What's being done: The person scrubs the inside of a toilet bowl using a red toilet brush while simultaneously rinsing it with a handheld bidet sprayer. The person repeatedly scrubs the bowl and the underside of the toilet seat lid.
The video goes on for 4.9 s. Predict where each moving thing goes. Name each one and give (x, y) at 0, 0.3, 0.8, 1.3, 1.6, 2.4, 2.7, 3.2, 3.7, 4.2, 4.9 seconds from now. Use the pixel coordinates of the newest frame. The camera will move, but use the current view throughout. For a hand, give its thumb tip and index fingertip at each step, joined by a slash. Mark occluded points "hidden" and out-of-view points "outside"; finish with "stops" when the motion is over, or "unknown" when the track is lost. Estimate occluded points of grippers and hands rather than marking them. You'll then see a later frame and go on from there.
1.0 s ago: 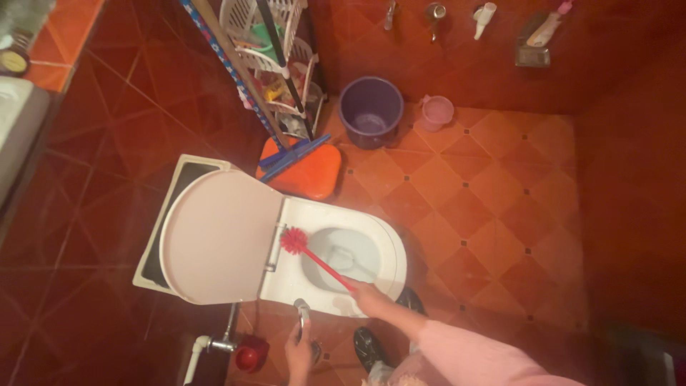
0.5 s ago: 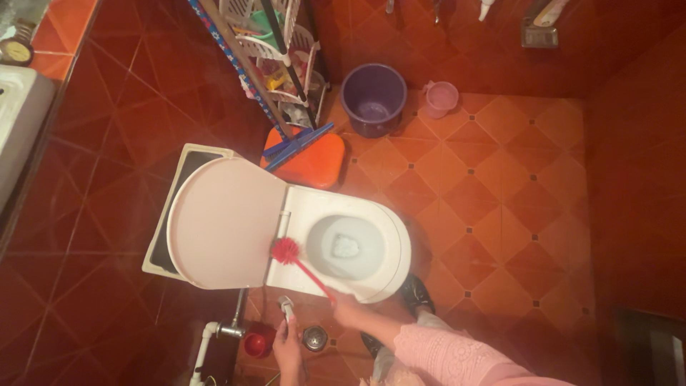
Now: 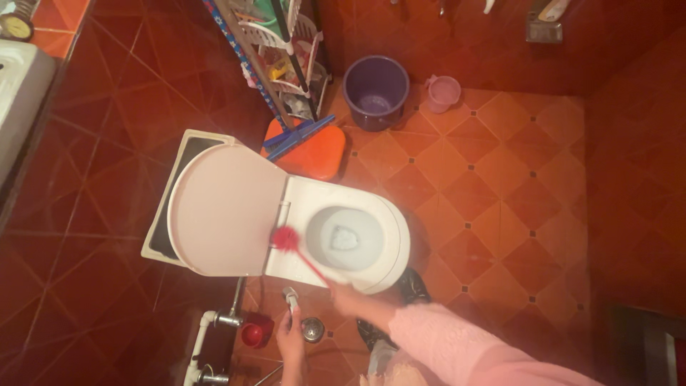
red toilet brush: (303, 258) (320, 245) (320, 267) (349, 245) (312, 212) (313, 258) (319, 259) (314, 252) (305, 252) (370, 289) (352, 259)
chrome handheld bidet sprayer: (292, 301) (290, 300) (289, 300) (289, 298) (286, 302) (297, 263) (294, 250) (271, 247) (275, 248) (281, 261) (319, 250)
left hand: (295, 309)/(300, 307) (294, 309)/(298, 307) (293, 308)/(294, 307) (294, 307)/(297, 306) (290, 310)/(297, 313) (299, 266)/(298, 267) (296, 253)/(297, 255) (272, 248)/(273, 250) (275, 254)/(277, 255) (282, 269)/(284, 272) (323, 252)/(321, 254)
right hand: (331, 290)/(319, 271) (351, 285)/(339, 265) (356, 298)/(337, 277) (382, 273)/(365, 256) (339, 248)/(327, 229) (352, 297)/(334, 273) (362, 300)/(343, 277) (350, 286)/(335, 267) (329, 288)/(315, 263) (406, 321)/(392, 300) (395, 292)/(373, 272)

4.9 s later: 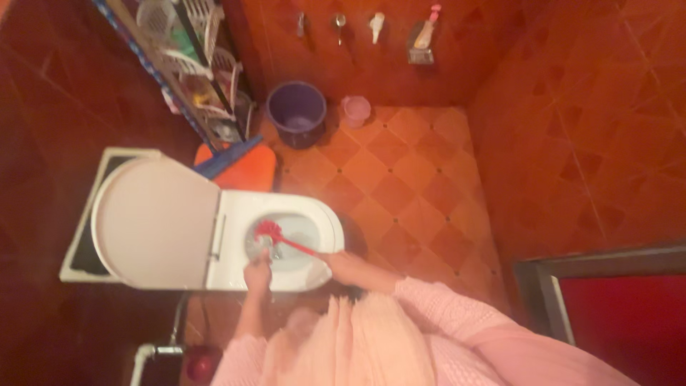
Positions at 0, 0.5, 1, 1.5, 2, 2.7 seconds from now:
red toilet brush: (292, 243) (299, 229) (308, 210) (284, 200) (342, 238) (340, 263)
chrome handheld bidet sprayer: (264, 247) (272, 237) (269, 251) (278, 270) (281, 275) (269, 279)
left hand: (267, 247)/(267, 252) (273, 241)/(274, 246) (281, 249)/(274, 261) (291, 274)/(281, 281) (294, 274)/(281, 281) (267, 273)/(280, 288)
right hand: (334, 265)/(313, 253) (339, 250)/(321, 240) (345, 219)/(325, 215) (315, 203)/(304, 206) (372, 240)/(356, 241) (355, 280)/(359, 280)

